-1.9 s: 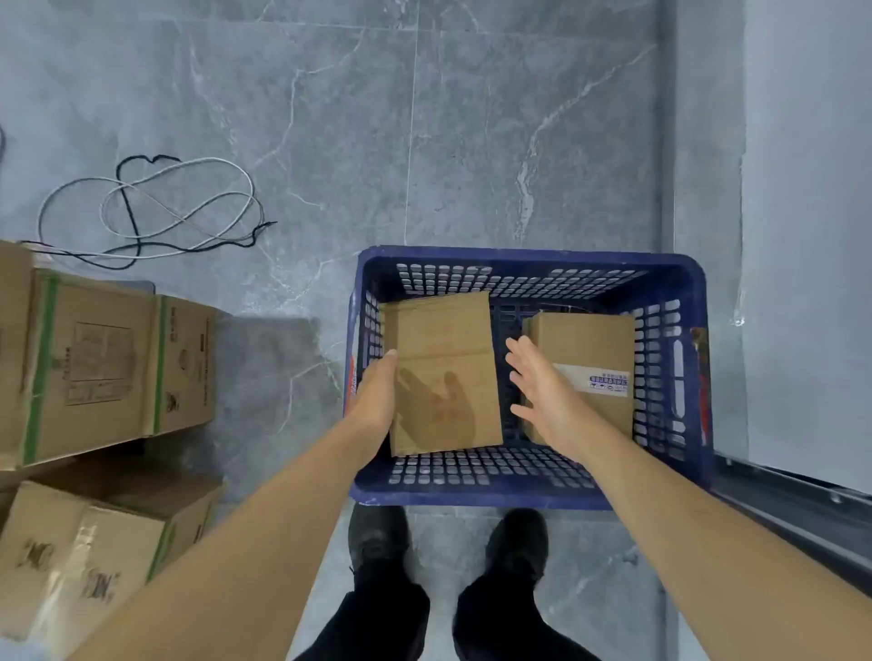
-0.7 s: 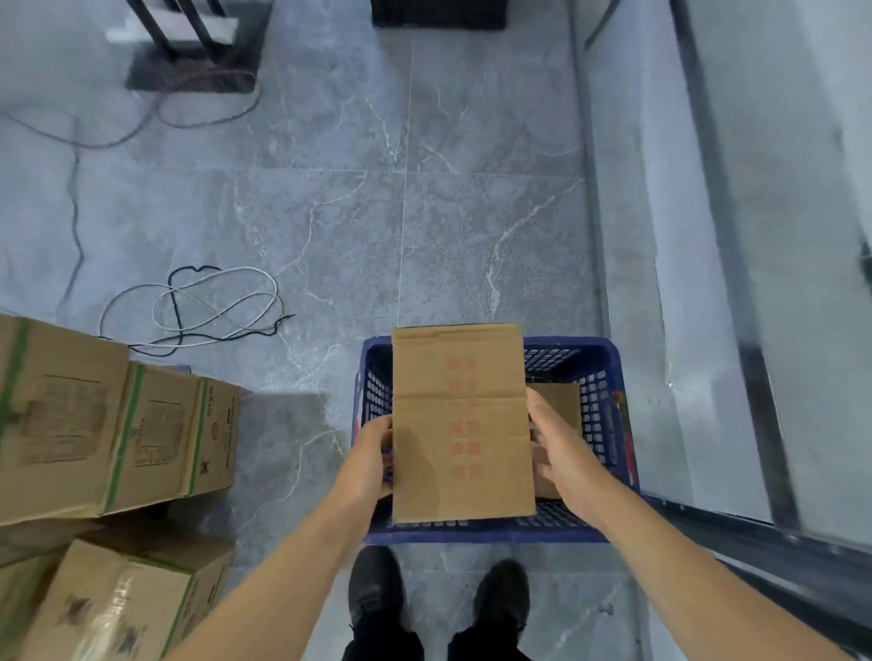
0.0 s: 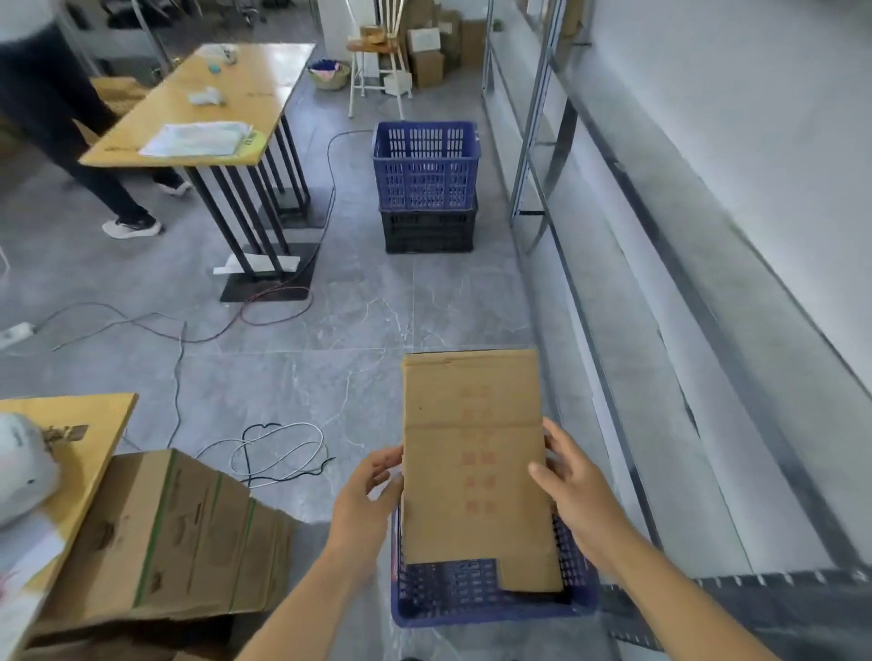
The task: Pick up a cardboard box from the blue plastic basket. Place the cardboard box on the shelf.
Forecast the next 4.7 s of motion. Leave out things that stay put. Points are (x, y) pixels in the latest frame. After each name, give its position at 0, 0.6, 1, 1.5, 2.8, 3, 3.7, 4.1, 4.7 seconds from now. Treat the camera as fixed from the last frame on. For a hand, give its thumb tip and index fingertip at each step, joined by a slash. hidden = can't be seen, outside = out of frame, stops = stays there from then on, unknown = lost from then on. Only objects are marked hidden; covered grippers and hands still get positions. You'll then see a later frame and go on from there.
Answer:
larger cardboard box marked 7786 with red-printed tape: (474, 455) (441, 379) (429, 353) (407, 378) (427, 429) (432, 417) (427, 395) (419, 378) (448, 339)
left hand: (399, 479)/(409, 449) (381, 419)/(367, 378) (362, 373)/(367, 341) (366, 428)/(347, 360) (358, 458)/(346, 368) (334, 428)/(335, 362) (298, 362)/(315, 346) (298, 349)/(303, 315) (387, 374)/(347, 266)
right hand: (528, 464)/(539, 416) (520, 398)/(519, 345) (495, 365)/(478, 327) (504, 397)/(521, 334) (518, 356)/(545, 291) (528, 363)/(559, 338) (527, 358)/(526, 348) (545, 347)/(556, 341) (534, 396)/(529, 344)

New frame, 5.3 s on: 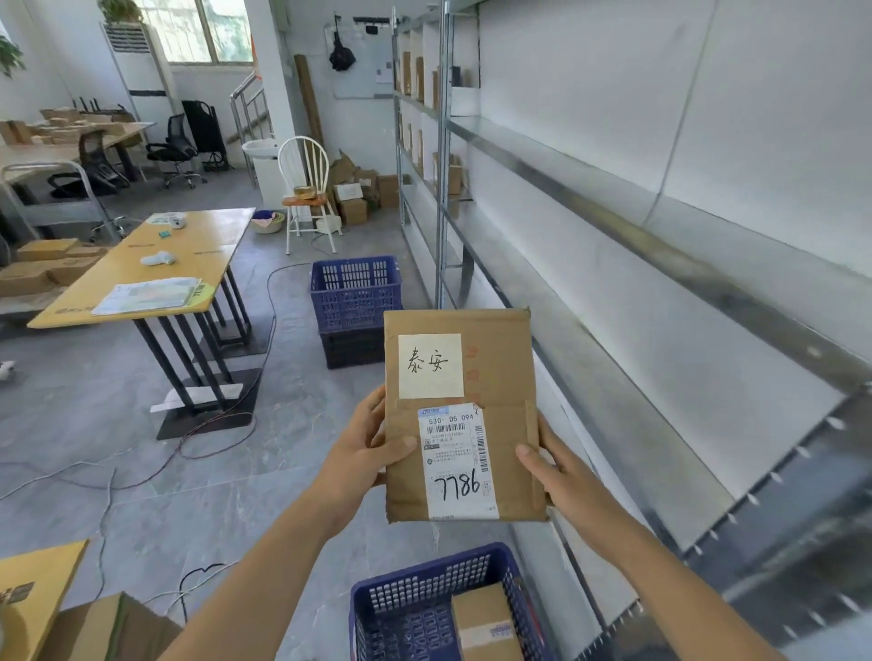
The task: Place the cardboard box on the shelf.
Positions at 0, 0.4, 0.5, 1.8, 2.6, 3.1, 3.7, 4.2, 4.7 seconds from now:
larger cardboard box marked 7786 with red-printed tape: (462, 416) (558, 420) (594, 445) hidden hidden hidden hidden hidden hidden
left hand: (420, 441)/(398, 384) (494, 442)/(489, 381) (523, 464)/(523, 407) unknown
right hand: (513, 446)/(511, 405) (617, 479)/(639, 431) (658, 524)/(689, 474) unknown

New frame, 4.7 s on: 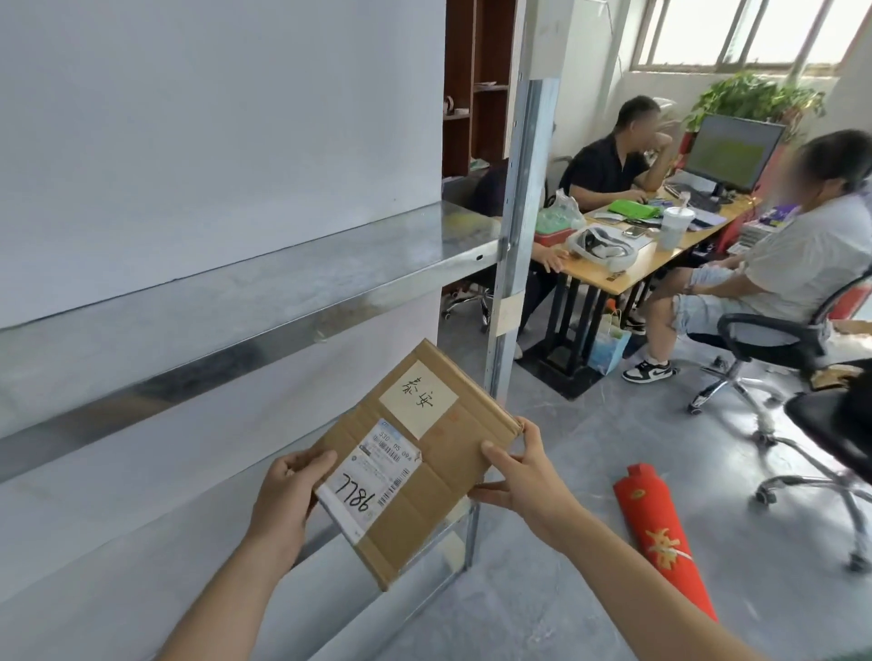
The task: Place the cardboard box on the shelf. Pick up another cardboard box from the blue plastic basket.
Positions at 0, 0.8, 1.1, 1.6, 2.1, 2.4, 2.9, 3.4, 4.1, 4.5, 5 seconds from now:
larger cardboard box marked 7786 with red-printed tape: (409, 461) (401, 418) (404, 416) (404, 414) (401, 411) (401, 411) (401, 411) hidden hidden hidden hidden
left hand: (334, 461)/(324, 461) (355, 399)/(348, 402) (356, 388)/(363, 385) (357, 381)/(361, 380) (324, 382)/(318, 393) (249, 429)/(274, 425) outside unknown
right hand: (481, 444)/(496, 421) (460, 384)/(475, 368) (458, 386)/(470, 388) (457, 383)/(462, 392) (468, 348)/(461, 363) (407, 341)/(388, 358) (85, 552)/(36, 618) unknown

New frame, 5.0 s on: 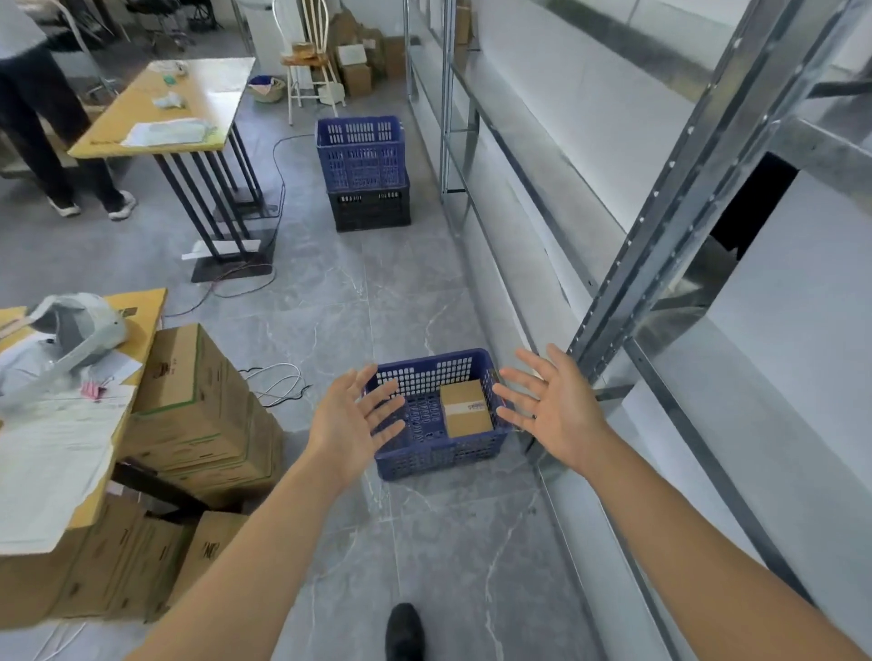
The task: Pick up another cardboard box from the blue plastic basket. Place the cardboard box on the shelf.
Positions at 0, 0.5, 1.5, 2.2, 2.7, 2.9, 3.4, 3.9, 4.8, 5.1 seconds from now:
smaller cardboard box with white and blue tape: (465, 408) (465, 408) (465, 408) (465, 408) (461, 405) (454, 396) (437, 335) (408, 206) (383, 60) (393, 70)
left hand: (359, 374)/(379, 368) (362, 312)/(380, 314) (408, 338)/(414, 344) (431, 393)/(429, 402) (442, 402)/(446, 410) (431, 395)/(440, 401) (407, 345)/(415, 339) (375, 216)/(376, 204) (360, 89)/(353, 69) (354, 99)/(357, 79)
right hand: (543, 348)/(513, 352) (511, 294)/(491, 304) (490, 324)/(484, 332) (474, 388)/(479, 393) (474, 393)/(482, 396) (470, 385)/(466, 390) (461, 330)/(450, 325) (441, 208)/(439, 202) (430, 74)/(419, 55) (419, 79)/(423, 68)

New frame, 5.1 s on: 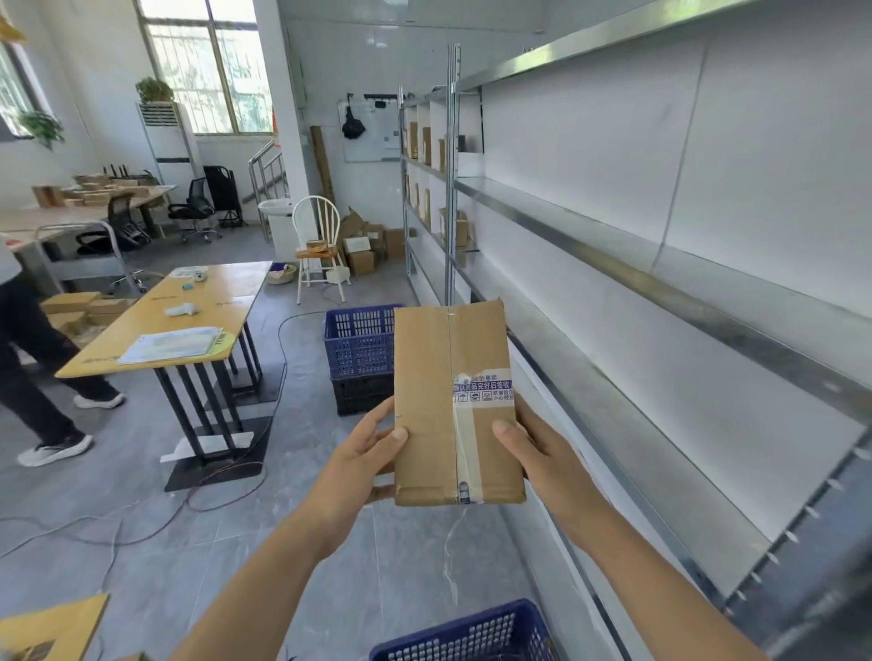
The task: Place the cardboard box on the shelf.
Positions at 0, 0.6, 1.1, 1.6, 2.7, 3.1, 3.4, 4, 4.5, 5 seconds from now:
smaller cardboard box with white and blue tape: (456, 405) (457, 461) (454, 462) (463, 470) (470, 430) (489, 453) (491, 432) (549, 473) (608, 488) outside
left hand: (400, 425)/(402, 393) (443, 489)/(399, 433) (431, 518)/(408, 452) (426, 518)/(400, 445) (389, 441)/(384, 406) (393, 434)/(401, 403) (403, 411)/(384, 384) (458, 420)/(455, 396) (521, 445)/(528, 432) (714, 619)/(728, 618)
right hand: (494, 418)/(488, 383) (520, 446)/(506, 423) (523, 452)/(505, 433) (530, 432)/(525, 411) (550, 429)/(540, 404) (567, 419)/(575, 383) (575, 445)/(567, 442) (605, 479)/(586, 448) (688, 518)/(671, 476) outside

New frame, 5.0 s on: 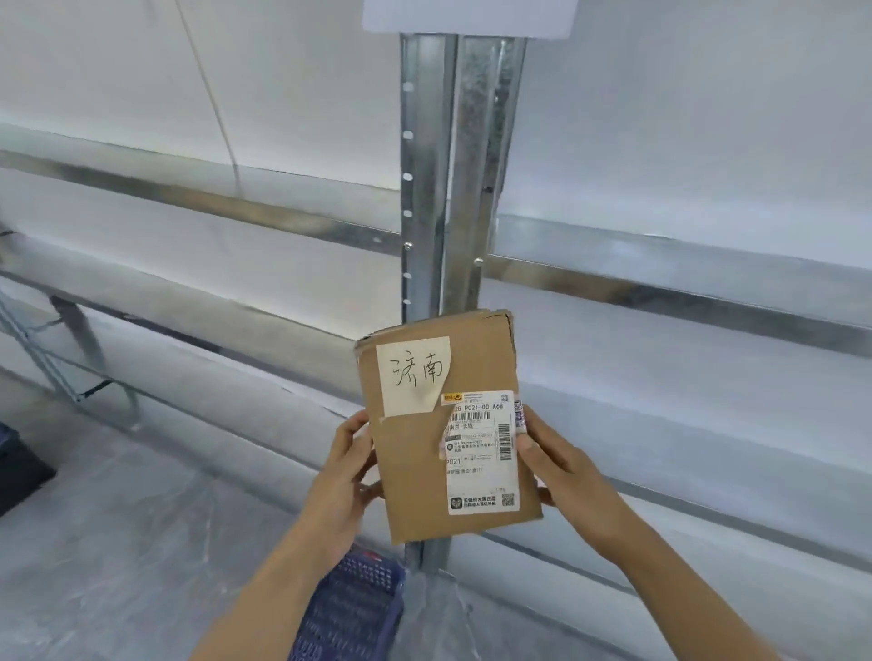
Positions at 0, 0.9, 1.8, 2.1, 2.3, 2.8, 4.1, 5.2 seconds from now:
smaller cardboard box with white and blue tape: (448, 425) outside hidden hidden hidden hidden hidden outside
left hand: (371, 425)/(381, 418) outside unknown

